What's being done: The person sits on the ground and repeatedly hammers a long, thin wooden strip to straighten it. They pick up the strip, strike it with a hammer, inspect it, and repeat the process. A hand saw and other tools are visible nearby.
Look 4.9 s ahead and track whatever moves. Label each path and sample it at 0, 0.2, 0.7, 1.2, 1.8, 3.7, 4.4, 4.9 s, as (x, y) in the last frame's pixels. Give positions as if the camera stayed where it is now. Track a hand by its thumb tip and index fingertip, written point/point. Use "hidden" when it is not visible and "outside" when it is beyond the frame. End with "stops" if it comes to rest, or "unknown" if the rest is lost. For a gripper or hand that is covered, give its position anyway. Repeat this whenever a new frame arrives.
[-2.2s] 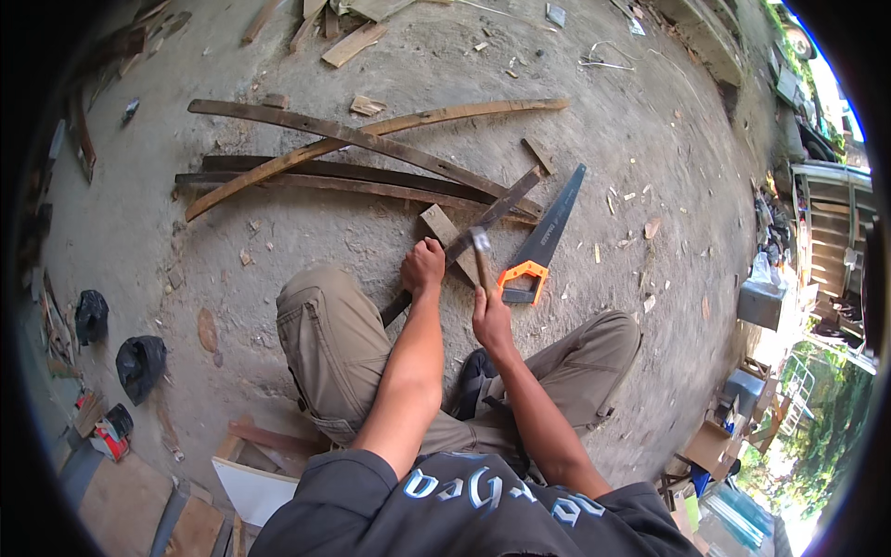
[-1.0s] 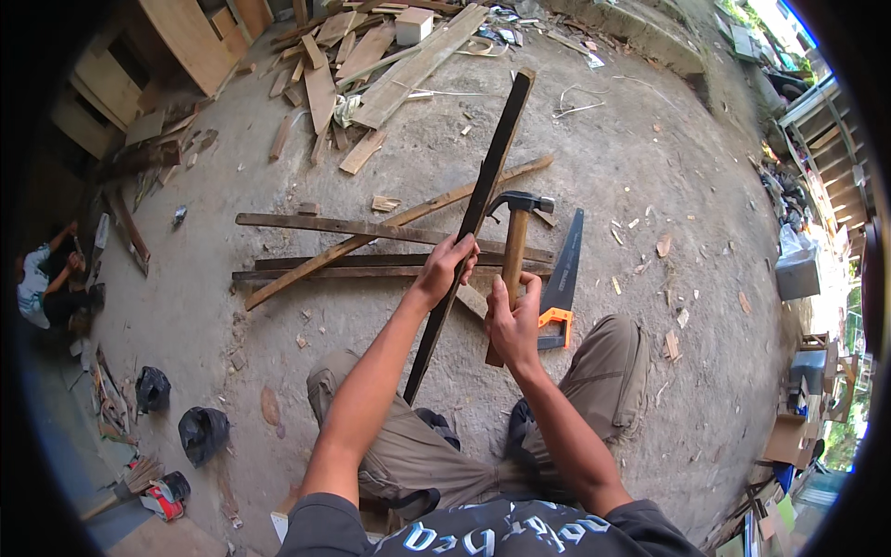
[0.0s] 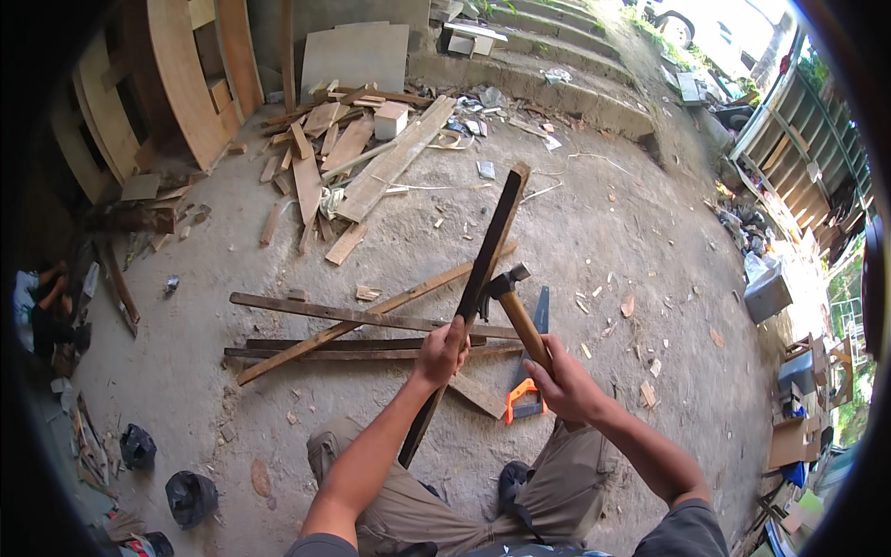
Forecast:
long dark wooden strip: (466, 309) (472, 313) (478, 321) (439, 310) (417, 310) (371, 328) (294, 351) (261, 378)
claw hammer with wooden handle: (526, 331) (532, 333) (554, 340) (603, 325) (510, 363) (516, 385) stops
thin rusty nail: hidden hidden hidden hidden hidden (469, 363) (437, 400) (415, 388)
left hand: (456, 318)/(465, 347) (464, 322)/(470, 351) (502, 351)/(480, 349) (460, 322)/(454, 334) (442, 303)/(433, 309) (397, 312)/(388, 320) (323, 348)/(319, 347) (285, 367)/(283, 365)
right hand: (529, 367)/(535, 347) (536, 371)/(543, 347) (556, 373)/(565, 358) (609, 348)/(608, 344) (516, 373)/(527, 367) (470, 352)/(469, 354) (442, 385)/(425, 372) (418, 362)/(416, 361)

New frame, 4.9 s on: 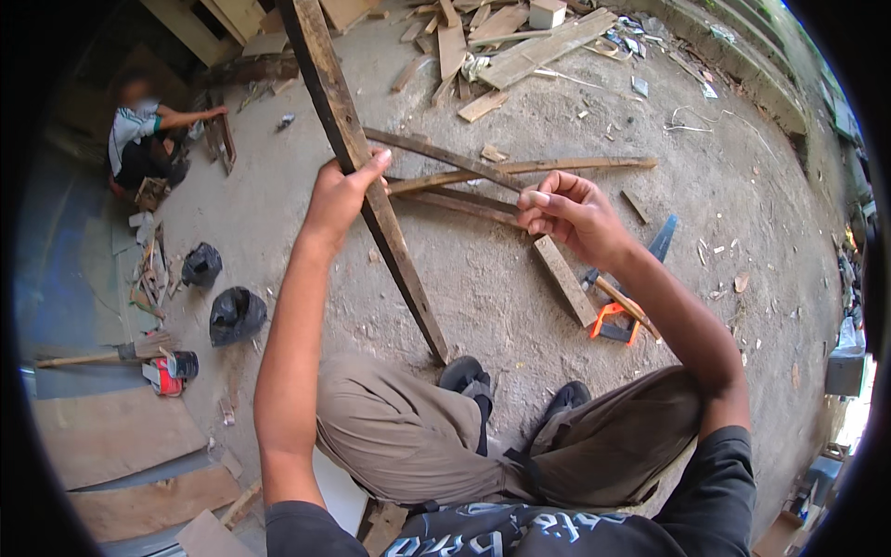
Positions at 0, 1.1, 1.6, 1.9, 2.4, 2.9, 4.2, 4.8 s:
long dark wooden strip: (356, 162) (199, 271) (428, 104) (446, 111) (381, 191) (462, 220) (526, 290) (504, 283)
claw hammer with wooden handle: (621, 301) (621, 301) (622, 299) (622, 302) (639, 288) (661, 313) (590, 337) (622, 323)
left hand: (388, 152)/(386, 158) (194, 246)/(207, 245) (446, 63)/(445, 85) (420, 45)/(430, 61) (294, 147)/(319, 153) (341, 199)/(381, 204) (483, 286)/(491, 262) (477, 293)/(464, 273)
right hand: (540, 193)/(537, 192) (416, 284)/(417, 280) (629, 307)/(643, 286) (631, 327)/(643, 318) (630, 315)/(624, 315) (639, 325)/(637, 327) (580, 358)/(584, 361) (605, 345)/(597, 351)

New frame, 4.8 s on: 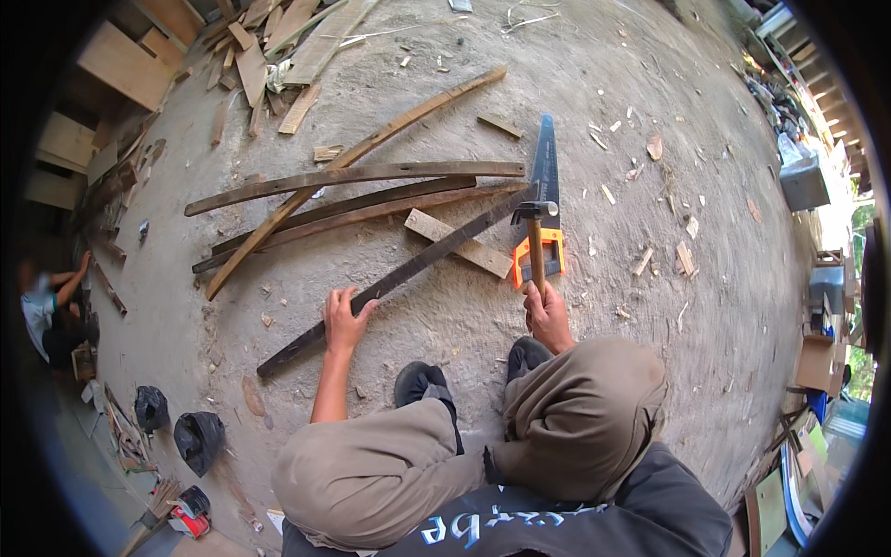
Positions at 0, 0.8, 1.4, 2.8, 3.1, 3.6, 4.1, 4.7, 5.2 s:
claw hammer with wooden handle: (536, 258) (514, 250) (534, 234) (535, 243) (524, 230) (535, 229) (539, 217) (524, 231) (508, 232)
left hand: (375, 303)/(354, 290) (381, 302)/(361, 291) (380, 301)/(362, 290) (384, 303)/(362, 288) (387, 297)/(366, 283) (388, 293)/(366, 284) stops
right hand: (530, 287)/(526, 297) (516, 274)/(517, 269) (538, 263)/(528, 274) (542, 270)/(532, 289) (527, 254)/(522, 264) (530, 256)/(526, 269) (531, 248)/(524, 260) (530, 255)/(525, 276) (518, 251)/(519, 268)

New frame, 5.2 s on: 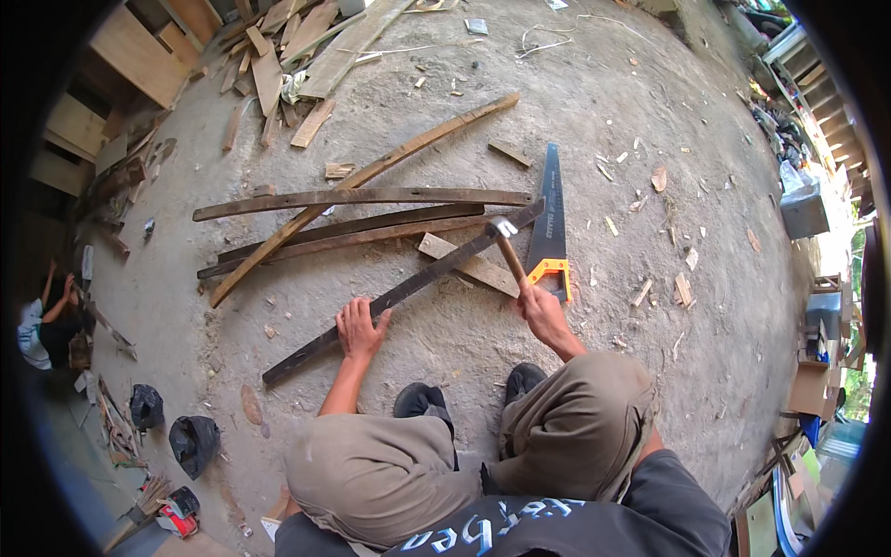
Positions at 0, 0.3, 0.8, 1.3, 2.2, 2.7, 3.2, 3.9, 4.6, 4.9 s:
long dark wooden strip: (402, 291) (403, 290) (404, 256) (414, 249) (424, 263) (401, 269) (369, 261) (419, 281) (444, 293) (422, 277)
claw hammer with wooden handle: (514, 263) (519, 263) (566, 252) (549, 225) (541, 238) (552, 236) (570, 251) (543, 307) stops
left hand: (388, 311)/(367, 299) (390, 312)/(370, 299) (365, 278)/(367, 307) (372, 286)/(380, 319) (387, 300)/(383, 318) (356, 304)/(357, 326) (309, 307)/(305, 312) (401, 335)/(389, 351) (423, 342)/(410, 355) (406, 333)/(396, 343)
right hand: (522, 280)/(522, 297) (522, 281)/(522, 300) (547, 266)/(551, 268) (527, 239)/(532, 240) (520, 247)/(525, 251) (542, 269)/(557, 255) (582, 289)/(585, 266) (534, 333)/(544, 320) (637, 312)/(641, 316) (644, 276)/(647, 276)

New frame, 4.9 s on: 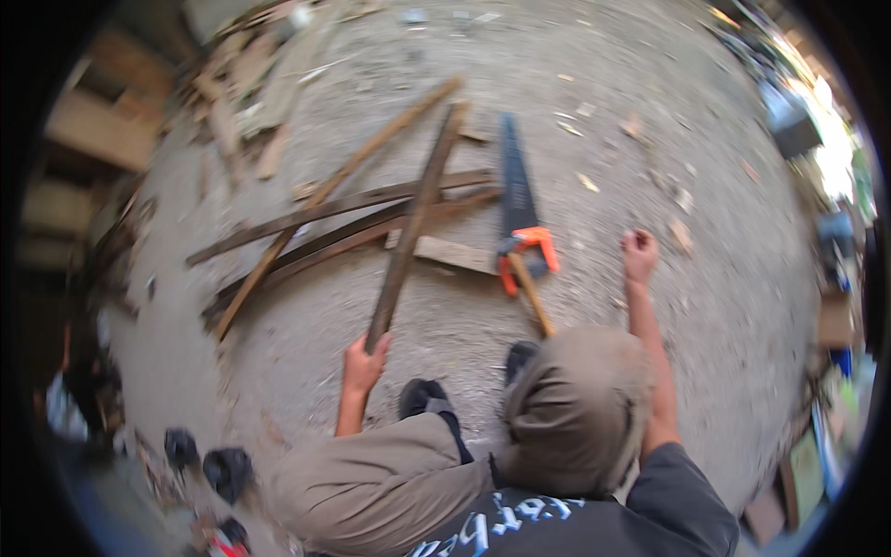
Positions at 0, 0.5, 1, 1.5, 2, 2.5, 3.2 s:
long dark wooden strip: (394, 278) (278, 344) (277, 370) (394, 276) (431, 259) (437, 254) (429, 259)
claw hammer with wooden handle: (528, 288) (528, 288) (528, 288) (528, 288) (530, 279) (492, 278) (466, 233)
left hand: (388, 336)/(383, 347) (294, 366)/(301, 375) (291, 378)/(305, 392) (393, 294)/(383, 300) (441, 266)/(415, 250) (435, 274)/(412, 274) (437, 271)/(412, 274)
right hand: (629, 232)/(633, 231) (458, 173)/(457, 171) (414, 254)/(415, 256) (549, 308)/(566, 290) (545, 308)/(550, 298) (507, 301)/(514, 300) (495, 266)/(504, 268)

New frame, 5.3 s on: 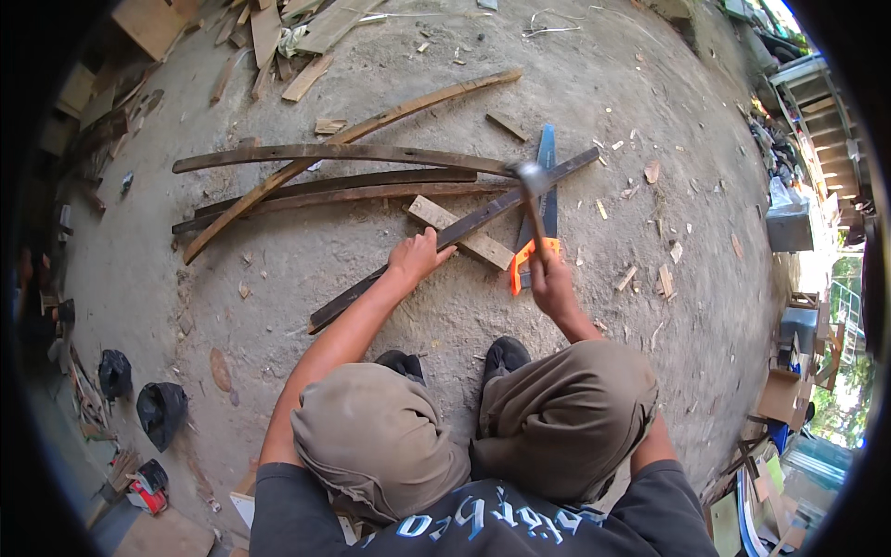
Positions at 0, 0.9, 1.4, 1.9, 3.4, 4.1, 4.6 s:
long dark wooden strip: (452, 234) (448, 234) (439, 191) (442, 186) (448, 190) (392, 216) (434, 232)
claw hammer with wooden handle: (536, 227) (544, 228) (500, 203) (509, 207) (545, 209) (561, 230) (516, 254)
left hand: (456, 252)/(428, 245) (448, 246)/(425, 263) (416, 231)/(424, 266) (422, 240)/(432, 272) (445, 289)/(427, 294) (371, 300)/(357, 304) (409, 303)/(397, 308)
right hand: (532, 256)/(533, 263) (541, 260)/(535, 268) (500, 250)/(508, 248) (506, 253)/(518, 249) (574, 265)/(575, 241) (595, 270)/(593, 253) (531, 283)/(537, 273)

